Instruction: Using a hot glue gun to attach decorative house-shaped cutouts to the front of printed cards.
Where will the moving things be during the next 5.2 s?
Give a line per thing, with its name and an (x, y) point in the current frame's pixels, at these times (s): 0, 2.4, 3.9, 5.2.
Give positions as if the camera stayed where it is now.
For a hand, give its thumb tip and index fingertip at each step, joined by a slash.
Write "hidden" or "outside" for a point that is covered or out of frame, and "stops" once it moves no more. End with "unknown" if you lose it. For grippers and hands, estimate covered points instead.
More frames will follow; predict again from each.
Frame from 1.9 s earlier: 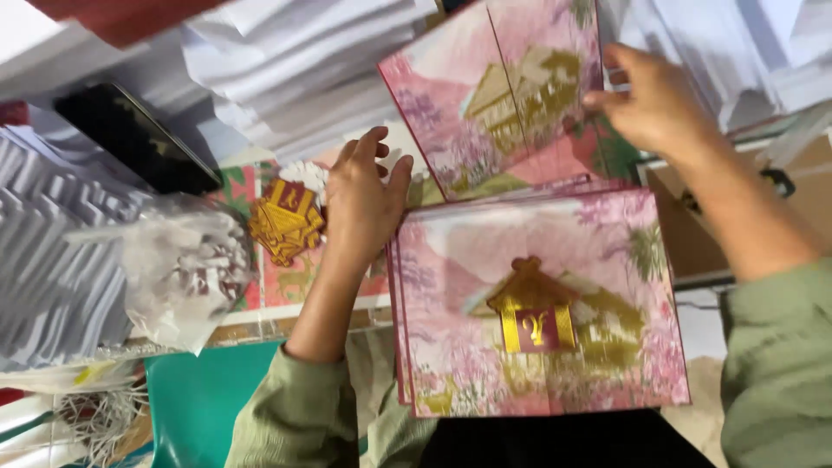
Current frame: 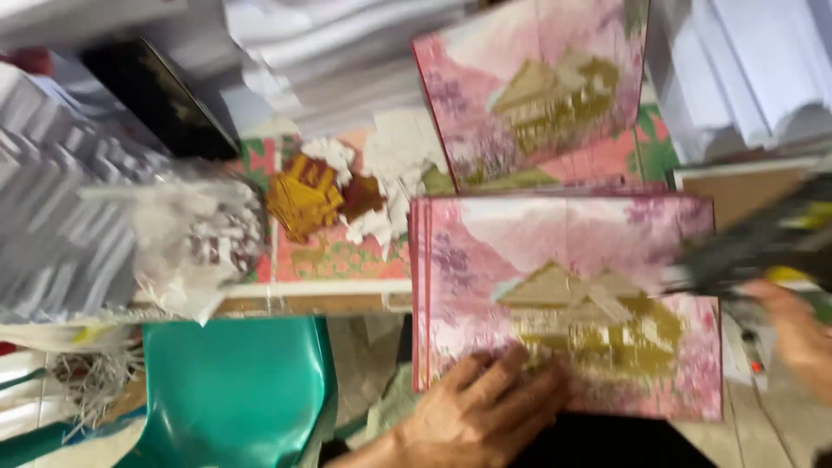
black hot glue gun: (761, 247) (752, 217) (776, 205) (776, 205)
pink printed card: (537, 91) (537, 91) (537, 91) (607, 266)
gold and maroon house cutout: hidden (369, 206) (580, 299) hidden
left hand: (542, 406)/(567, 390) (384, 253)/(345, 267) (540, 293)/(520, 312) (432, 253)/(397, 179)
right hand: (775, 302)/(744, 293) (739, 277)/(703, 206) (603, 302)/(614, 278) (747, 312)/(762, 278)

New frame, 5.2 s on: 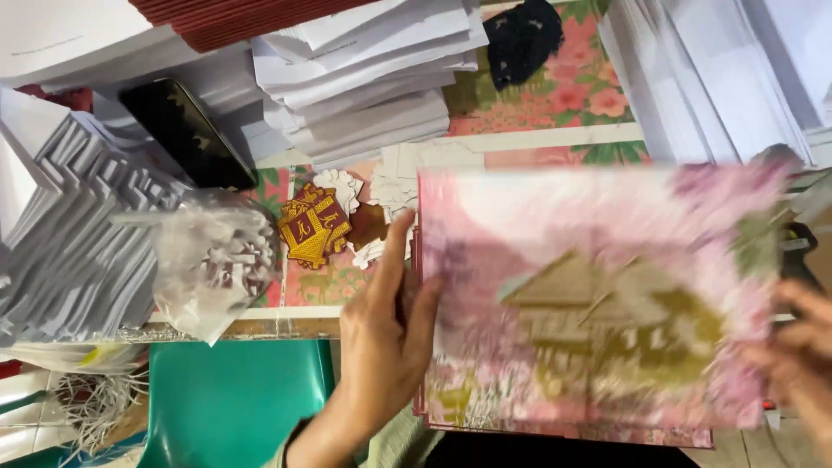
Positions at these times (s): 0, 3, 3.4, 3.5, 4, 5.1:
pink printed card: (598, 296) (561, 314) (561, 314) (561, 314) (561, 314) (564, 326)
gold and maroon house cutout: hidden (322, 229) (429, 263) (537, 303) (565, 319) (555, 325)
left hand: (433, 282)/(402, 215) (326, 250)/(306, 237) (401, 281)/(393, 260) (496, 318)/(488, 281) (543, 317)/(543, 296) (422, 339)/(427, 301)

